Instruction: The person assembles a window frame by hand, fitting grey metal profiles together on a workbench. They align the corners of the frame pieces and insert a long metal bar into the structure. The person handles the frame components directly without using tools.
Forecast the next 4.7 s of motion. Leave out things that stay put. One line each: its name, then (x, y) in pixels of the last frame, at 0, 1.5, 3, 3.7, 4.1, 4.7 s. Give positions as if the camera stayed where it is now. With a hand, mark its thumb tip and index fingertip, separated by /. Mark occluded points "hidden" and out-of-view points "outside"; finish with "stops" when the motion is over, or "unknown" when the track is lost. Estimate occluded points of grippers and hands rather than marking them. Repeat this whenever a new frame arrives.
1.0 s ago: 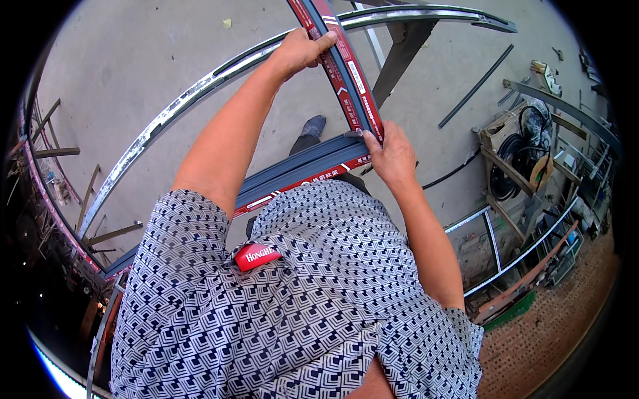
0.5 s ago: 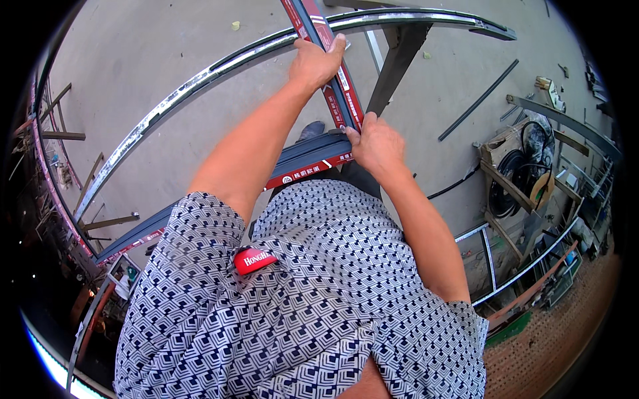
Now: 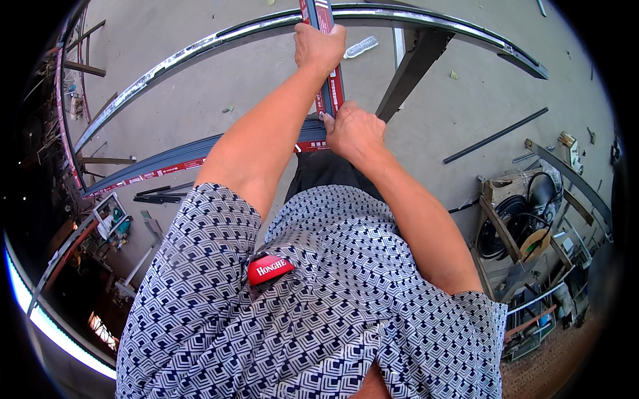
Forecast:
grey metal window frame with red tape: (327, 80) (251, 1) outside outside outside outside
left hand: (337, 30)/(305, 34) (250, 52)/(234, 57) (269, 80)/(245, 75) (206, 73)/(197, 79) (194, 72)/(182, 86) (210, 83)/(194, 99)
right hand: (327, 119)/(347, 117) (337, 75)/(346, 74) (189, 2)/outside (482, 161)/(487, 151) (492, 215)/(489, 216) (532, 145)/(527, 147)

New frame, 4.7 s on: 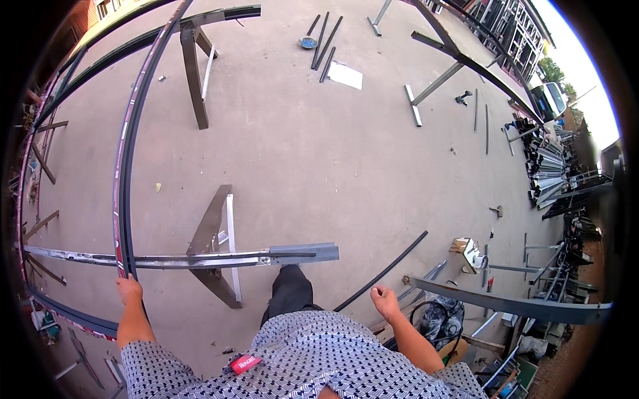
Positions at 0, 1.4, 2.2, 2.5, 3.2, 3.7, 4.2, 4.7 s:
grey metal window frame with red tape: (130, 130) (130, 123) (130, 123) (130, 123) (147, 114) (149, 118) (154, 95) (159, 81)
left hand: (130, 273)/(121, 280) (305, 242)/(289, 243) (241, 138)/(226, 145) (207, 140)/(191, 152) (146, 143)/(132, 154) (148, 150)/(134, 156) (151, 162)/(134, 159) (151, 165)/(133, 165)
right hand: (374, 287)/(374, 289) (391, 173)/(390, 178) (339, 105)/(340, 109) (301, 70)/(303, 73) (200, 55)/(202, 57) (97, 55)/(91, 52) (136, 90)/(134, 92) (148, 70)/(154, 72)

